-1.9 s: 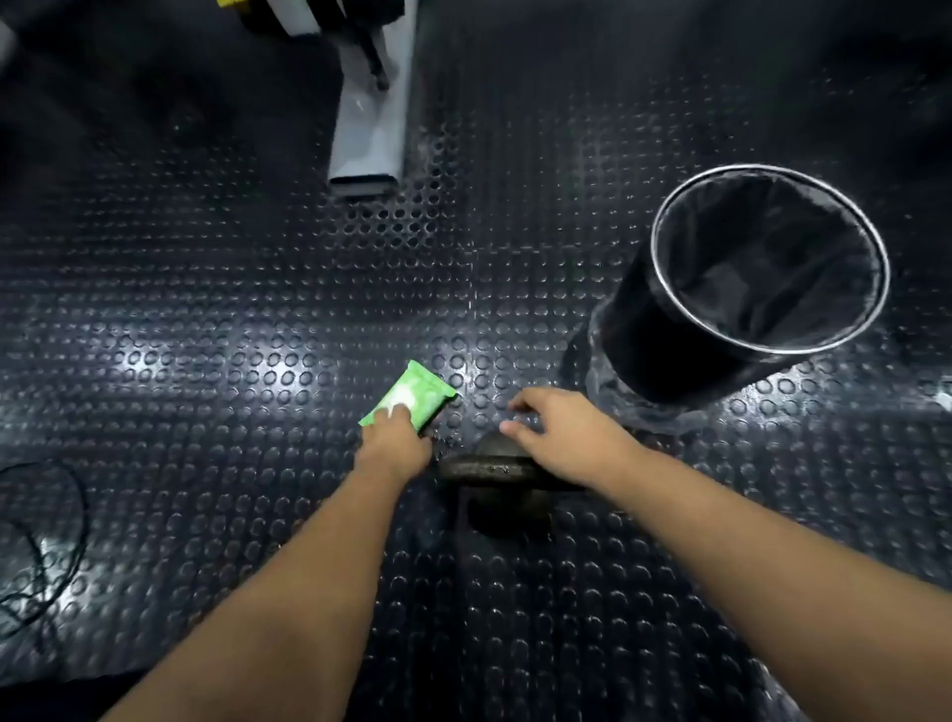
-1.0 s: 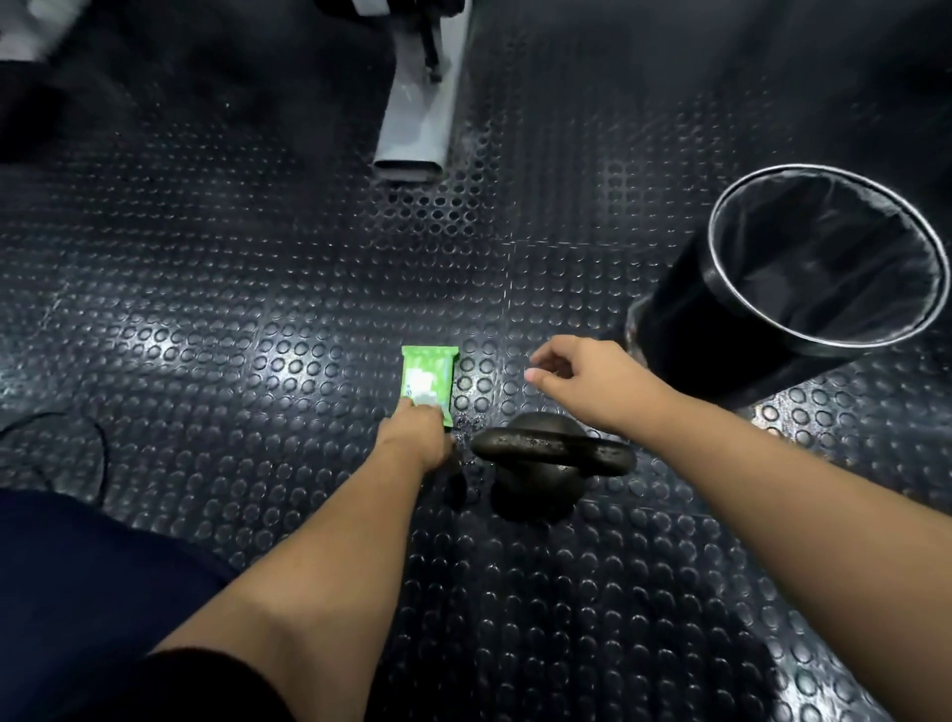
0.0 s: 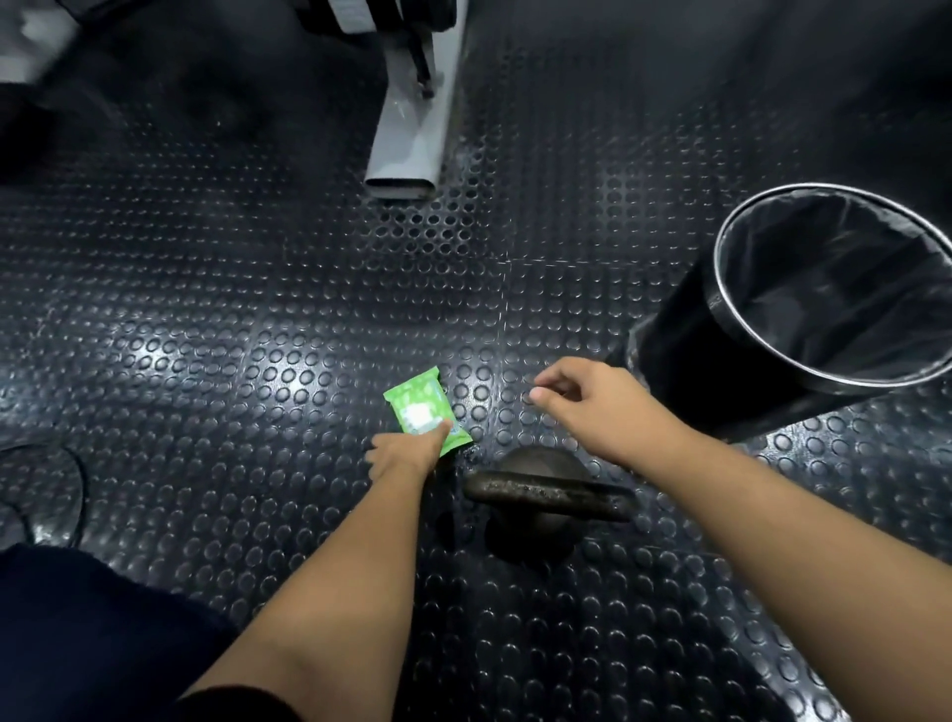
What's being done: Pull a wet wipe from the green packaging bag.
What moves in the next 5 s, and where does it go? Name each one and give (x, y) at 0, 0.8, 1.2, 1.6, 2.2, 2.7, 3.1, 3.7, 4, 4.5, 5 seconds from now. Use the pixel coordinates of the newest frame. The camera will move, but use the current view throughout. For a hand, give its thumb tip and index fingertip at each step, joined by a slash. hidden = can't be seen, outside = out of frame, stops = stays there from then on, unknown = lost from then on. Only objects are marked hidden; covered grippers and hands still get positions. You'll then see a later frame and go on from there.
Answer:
green wet wipe packet: (425, 412) (461, 325) (583, 254) (608, 238) (564, 231) (585, 185) (569, 223) (560, 232) (565, 256) (572, 234) (580, 290)
white wet wipe: hidden hidden hidden hidden hidden hidden hidden hidden hidden (612, 163) (620, 72)
left hand: (446, 426)/(383, 446) (468, 364)/(437, 331) (591, 327)/(554, 262) (645, 343)/(633, 204) (546, 208)/(546, 207) (545, 151)/(517, 183) (585, 156)/(576, 152) (554, 204)/(527, 236) (589, 220)/(560, 248) (596, 149)/(558, 155) outside
right hand: (532, 389)/(533, 387) (529, 349)/(535, 338) (586, 292)/(569, 281) (612, 289)/(584, 269) (519, 303)/(512, 248) (543, 268)/(548, 203) (558, 307)/(559, 257) (542, 315)/(548, 270) (596, 232)/(562, 221) (599, 227)/(567, 218) (620, 317)/(595, 317)

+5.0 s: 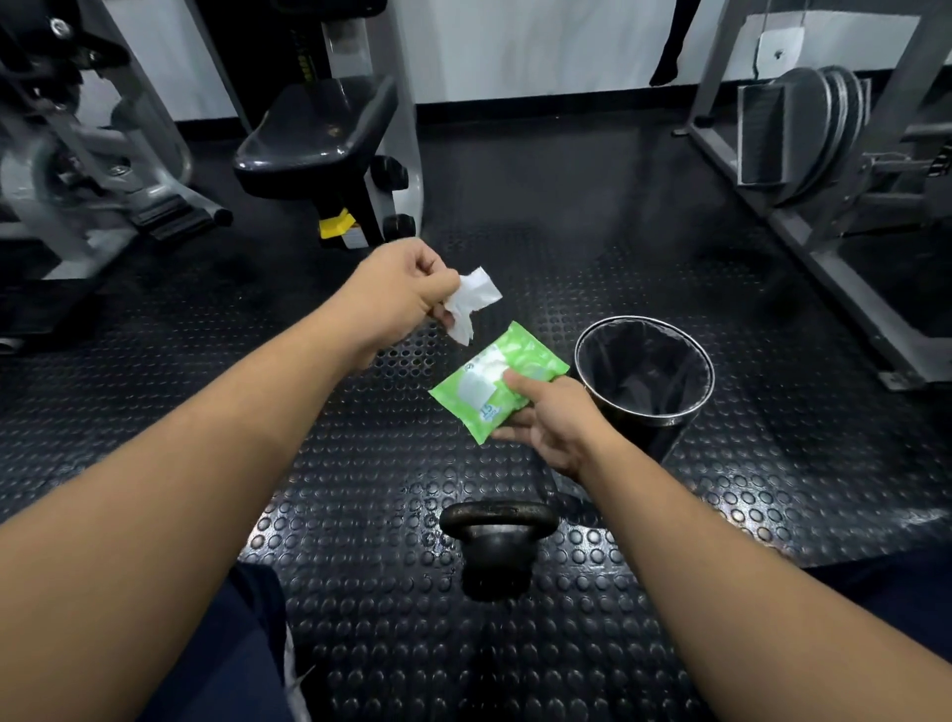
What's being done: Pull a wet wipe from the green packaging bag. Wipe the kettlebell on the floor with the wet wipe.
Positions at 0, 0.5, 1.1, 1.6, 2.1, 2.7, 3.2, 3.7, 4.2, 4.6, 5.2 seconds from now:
green wet wipe packet: (497, 380) (490, 381) (439, 477) stops
white wet wipe: (470, 302) (455, 330) (383, 430) (427, 411) (468, 374) (558, 401) (534, 477) (512, 485) (504, 496) (538, 496) (554, 441)
left hand: (450, 286)/(446, 290) (479, 347)/(453, 327) (388, 438)/(379, 431) (432, 428)/(432, 419) (467, 373)/(465, 364) (548, 368)/(556, 383) (529, 434)/(524, 454) (489, 426)/(489, 446) (515, 430)/(516, 449) (523, 475)/(523, 474) (501, 520)/(509, 497)
right hand: (502, 379)/(495, 383) (475, 379)/(479, 372) (451, 462)/(458, 460) (438, 421)/(446, 420) (494, 385)/(477, 370) (568, 411)/(549, 396) (550, 454)/(519, 461) (538, 519)/(532, 495) (514, 455)/(492, 476) (544, 449)/(559, 474) (554, 457)/(563, 470)

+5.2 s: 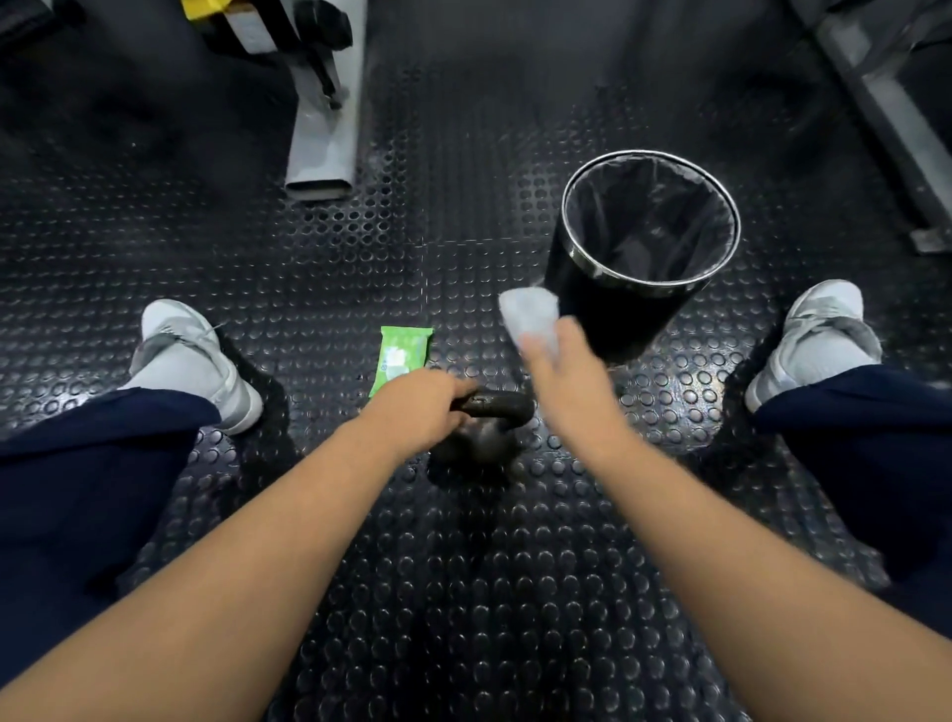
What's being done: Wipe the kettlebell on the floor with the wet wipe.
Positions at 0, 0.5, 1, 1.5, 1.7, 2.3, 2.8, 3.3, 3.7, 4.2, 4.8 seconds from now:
white wet wipe: (530, 317) (498, 392) (520, 394) (527, 396) (499, 386) (531, 401) (520, 433) (525, 428) (515, 435) (512, 440) (515, 428)
right hand: (529, 338)/(541, 353) (446, 452)/(480, 384) (454, 461)/(486, 392) (478, 455)/(509, 396) (462, 429)/(501, 372) (492, 431)/(517, 388) (547, 368)/(512, 388) (555, 338)/(530, 379) (538, 342)/(501, 391) (516, 343)/(502, 383) (518, 335)/(513, 378)

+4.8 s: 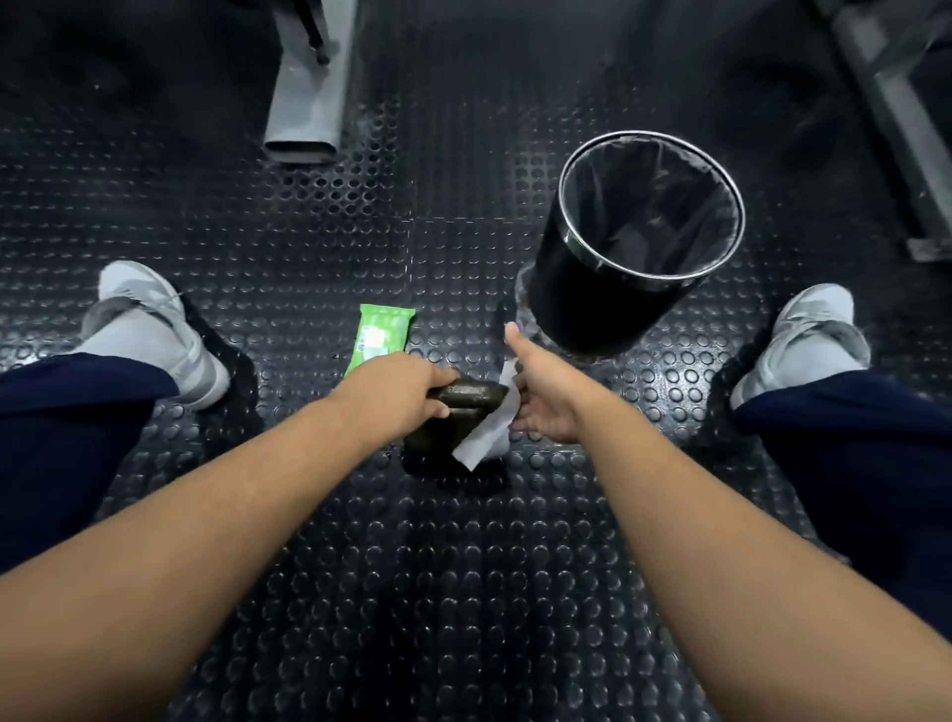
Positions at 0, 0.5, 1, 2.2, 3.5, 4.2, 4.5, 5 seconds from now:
white wet wipe: (495, 421) (500, 408) (495, 424) (495, 422) (501, 392) (498, 424) (498, 409) (495, 428)
right hand: (504, 323)/(496, 368) (517, 336)/(480, 381) (507, 345)/(492, 377) (507, 326)/(491, 371) (486, 329)/(476, 378) (510, 319)/(487, 372) (510, 346)/(473, 392) (503, 357)/(479, 401)

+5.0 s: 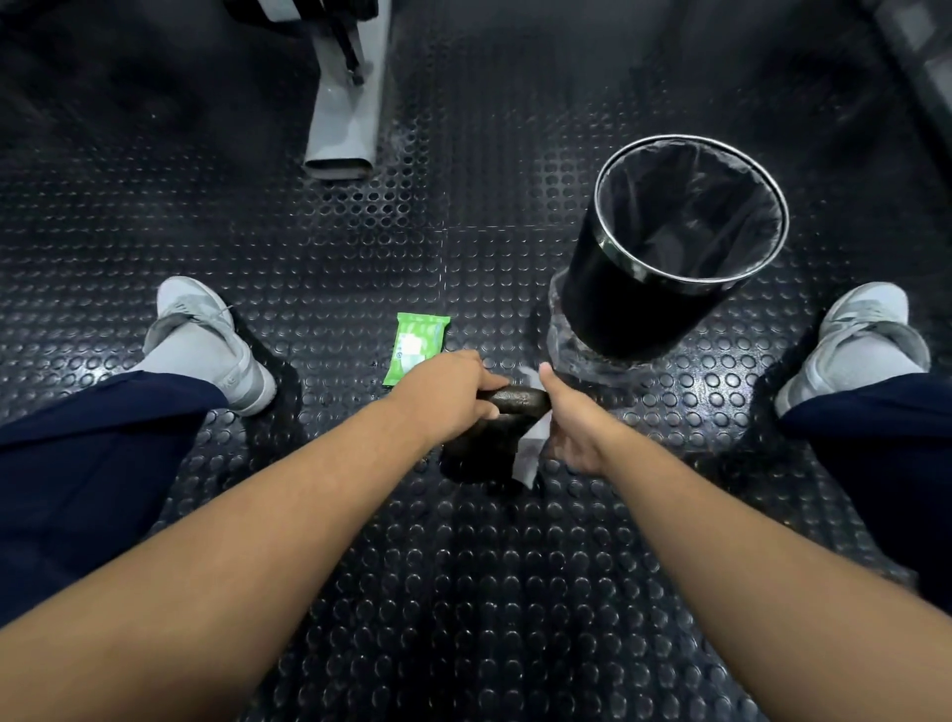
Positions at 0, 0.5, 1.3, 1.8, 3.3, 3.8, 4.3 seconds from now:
white wet wipe: (534, 433) (541, 408) (540, 412) (538, 407) (553, 418) (548, 406) (559, 420)
left hand: (498, 403)/(511, 370) (497, 403)/(510, 370) (496, 406)/(512, 371) (498, 406)/(515, 375) (497, 407)/(508, 376) (499, 407)/(505, 384) (501, 413)/(506, 395)
right hand: (541, 362)/(517, 406) (559, 347)/(527, 388) (546, 338)/(522, 386) (543, 332)/(519, 377) (494, 344)/(507, 388) (496, 340)/(516, 377) (492, 350)/(518, 389)

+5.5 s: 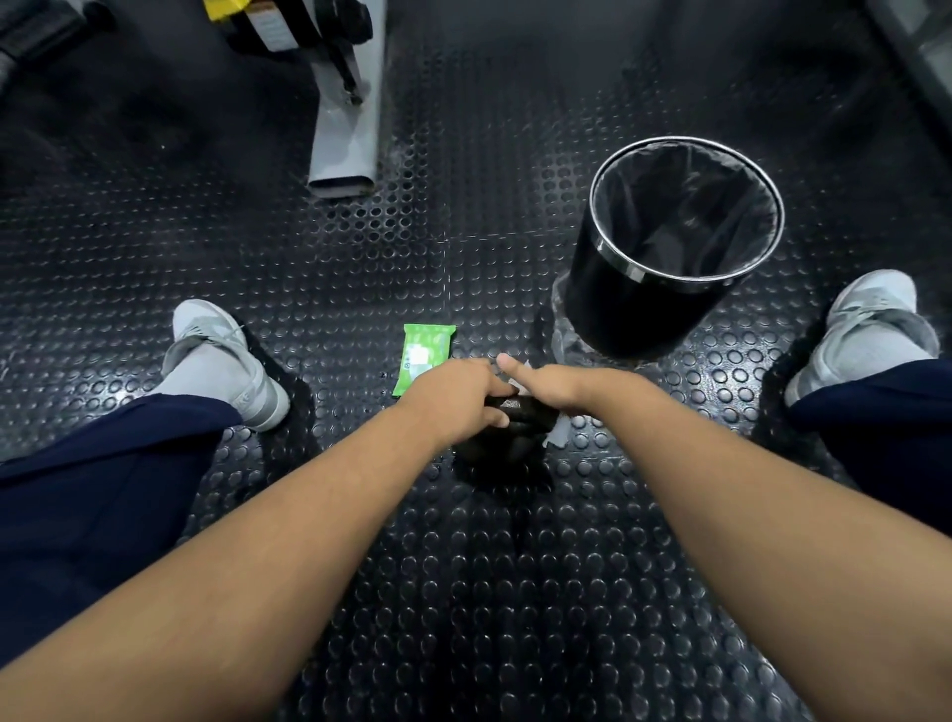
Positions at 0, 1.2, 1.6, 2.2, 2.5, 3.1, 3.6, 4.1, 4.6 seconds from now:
white wet wipe: (558, 426) (551, 411) (546, 408) (550, 413) (559, 429) (554, 430) (551, 427) (543, 418) (524, 410)
left hand: (506, 418)/(510, 401) (505, 415)/(514, 389) (503, 417)/(507, 402) (505, 417)/(516, 388) (507, 419)/(514, 400) (505, 418)/(510, 399) (508, 418)/(517, 391) (505, 415)/(519, 382) (503, 413)/(517, 376)
right hand: (497, 354)/(522, 390) (494, 350)/(513, 386) (498, 356)/(519, 396) (493, 349)/(522, 393) (495, 357)/(515, 394) (486, 351)/(510, 390) (500, 347)/(505, 412) (578, 354)/(547, 385) (558, 348)/(517, 373)

